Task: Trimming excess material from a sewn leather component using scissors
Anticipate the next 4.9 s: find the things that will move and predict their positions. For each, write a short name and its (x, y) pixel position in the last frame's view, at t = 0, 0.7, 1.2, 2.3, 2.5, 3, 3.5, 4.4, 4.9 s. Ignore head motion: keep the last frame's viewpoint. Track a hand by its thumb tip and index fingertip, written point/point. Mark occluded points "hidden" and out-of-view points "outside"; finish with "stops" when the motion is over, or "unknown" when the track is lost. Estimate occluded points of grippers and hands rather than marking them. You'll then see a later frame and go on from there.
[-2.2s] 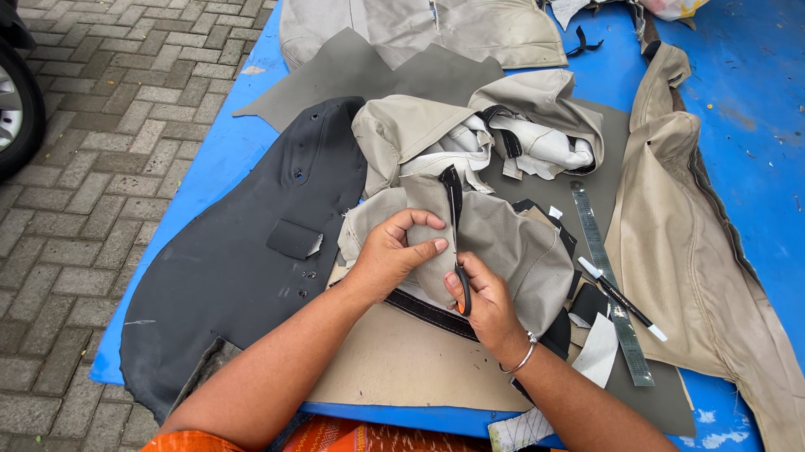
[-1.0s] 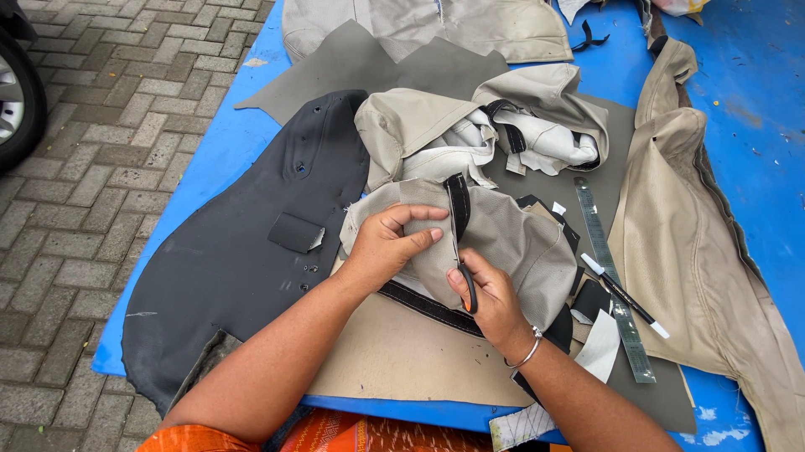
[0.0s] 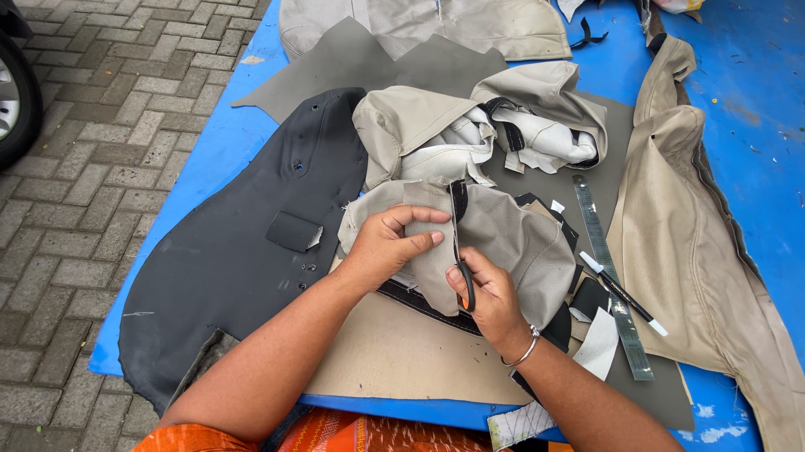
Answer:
orange and black scissors: (459, 259) (449, 260) (453, 262) (450, 261) (451, 262) (451, 262) (455, 261) (561, 212) (570, 208)
beige sewn leather cover: (493, 242) (489, 240) (491, 242) (489, 242) (491, 241) (491, 242) (494, 242) (480, 259) (466, 229)
beige leather offcut strip: hidden hidden hidden (422, 268) (422, 270) (423, 270) (425, 277) (317, 201) (317, 201)
black velcro strip: (459, 201) (445, 208) (448, 211) (449, 218) (453, 224) (454, 224) (458, 227) (442, 236) (406, 177)
left hand: (440, 240)/(443, 215) (430, 218)/(429, 201) (431, 220)/(427, 204) (431, 229)/(428, 213) (435, 233)/(433, 218) (435, 233)/(433, 217) (440, 243)/(439, 226) (435, 255)/(433, 194) (394, 189)/(391, 184)
right hand: (447, 265)/(440, 268) (439, 275)/(437, 272) (445, 271)/(437, 272) (442, 274)/(437, 275) (443, 272)/(436, 274) (444, 273)/(439, 277) (444, 271)/(435, 271) (538, 225)/(551, 204) (535, 224)/(574, 198)

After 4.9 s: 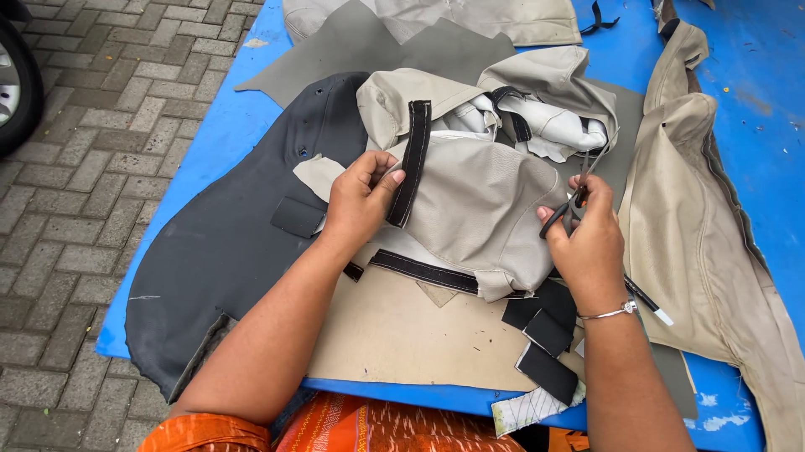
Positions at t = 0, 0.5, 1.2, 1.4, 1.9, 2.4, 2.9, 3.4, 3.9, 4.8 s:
orange and black scissors: (577, 196) (592, 182) (586, 177) (621, 183) (595, 283) (558, 214) (509, 194) (443, 286) (464, 252) (481, 242)
beige sewn leather cover: (472, 216) (460, 208) (454, 199) (450, 182) (450, 160) (424, 154) (381, 171) (378, 173) (382, 183) (388, 196)
black velcro strip: (411, 163) (365, 227) hidden hidden hidden (361, 228) (330, 243) (344, 247) (354, 254) (399, 293)
left hand: (400, 175)/(397, 170) (470, 240)/(459, 251) (465, 235)/(471, 227) (430, 190)/(448, 186) (404, 200)/(399, 173) (409, 179)/(425, 178) (407, 172)/(442, 169) (428, 191)/(432, 178) (448, 191)/(452, 193) (466, 215)/(479, 250)
right hand: (542, 211)/(581, 185) (553, 194)/(577, 180) (553, 181)/(572, 168) (586, 180)/(607, 165) (538, 276)/(577, 251) (521, 210)/(547, 193) (494, 213)/(505, 194) (451, 314)/(420, 297) (475, 248)/(439, 249) (493, 241)/(459, 244)

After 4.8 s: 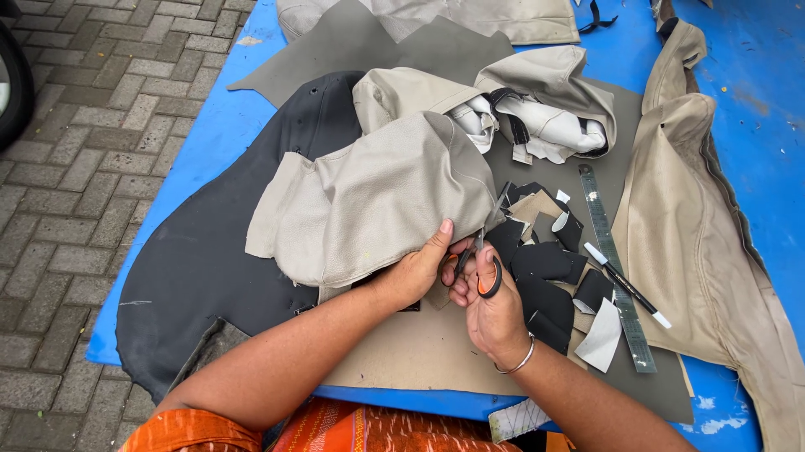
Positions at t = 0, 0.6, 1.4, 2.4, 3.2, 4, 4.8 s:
orange and black scissors: (478, 246) (448, 257) (524, 274) (510, 232) (545, 247) stops
beige sewn leather cover: (384, 198) (371, 196) (372, 195) (372, 185) (379, 184) stops
left hand: (463, 218)/(476, 254) (446, 205)/(441, 216) (477, 215)/(464, 213) (438, 213)/(440, 213) (452, 216)/(450, 220) (454, 227)/(460, 225) (454, 224)/(461, 222)
right hand: (491, 245)/(456, 247) (438, 267)/(433, 251) (525, 289)/(498, 239) (512, 240)/(538, 231) (459, 237)/(471, 239) (463, 235)/(470, 243) (483, 231)/(485, 213)

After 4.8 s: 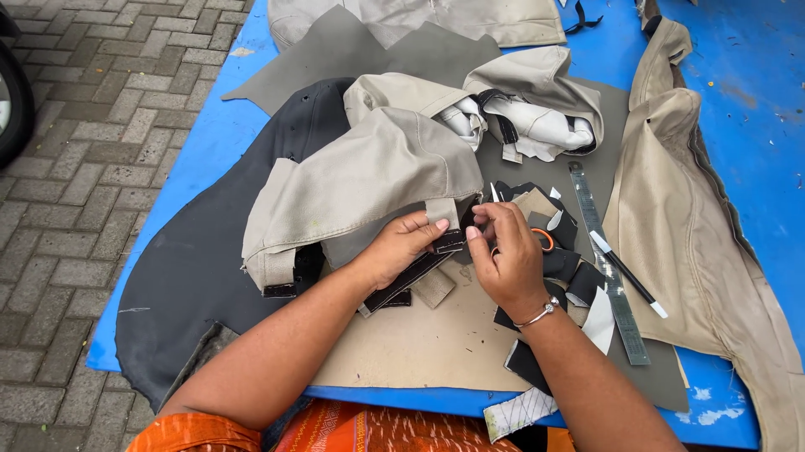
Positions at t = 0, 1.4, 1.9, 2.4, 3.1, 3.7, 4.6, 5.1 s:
beige sewn leather cover: (375, 186) (384, 193) (376, 184) (388, 163) (399, 160) stops
left hand: (446, 223)/(453, 221) (418, 286)/(421, 257) (417, 253)/(420, 237) (446, 254)/(447, 228) (443, 252)/(461, 214) (451, 240)/(454, 223) (450, 240)/(449, 233) (446, 239)/(441, 236)
right hand: (473, 228)/(475, 211) (474, 219)/(482, 220) (419, 284)/(421, 262) (468, 221)/(470, 224) (457, 240)/(451, 231) (461, 240)/(457, 227) (459, 238)/(459, 236) (457, 245)/(456, 250)

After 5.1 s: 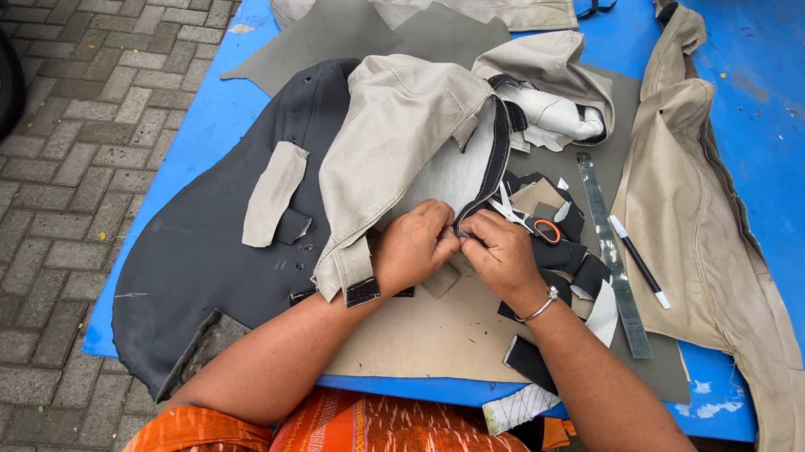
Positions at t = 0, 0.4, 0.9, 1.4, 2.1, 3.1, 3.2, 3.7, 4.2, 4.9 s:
beige sewn leather cover: (405, 148) (411, 154) (410, 155) (410, 156) (404, 165) (404, 159) (405, 158) (403, 151) stops
left hand: (452, 229)/(447, 225) (453, 236)/(447, 233) (454, 245)/(449, 244) (459, 244)/(453, 242) (446, 244)/(445, 233) (462, 235)/(443, 255) (455, 233)/(440, 246) (456, 245)/(446, 249) (456, 246)/(445, 247) (453, 244)/(439, 247)

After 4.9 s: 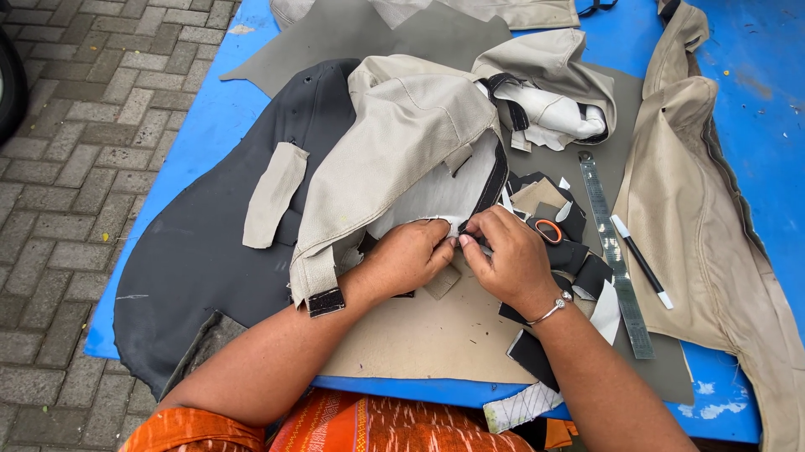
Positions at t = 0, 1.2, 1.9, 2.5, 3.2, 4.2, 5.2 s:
left hand: (453, 243)/(440, 247) (450, 235)/(443, 229) (455, 239)/(448, 232) (452, 235)/(447, 228) (451, 236)/(443, 231) (455, 229)/(450, 212) (449, 239)/(455, 209)

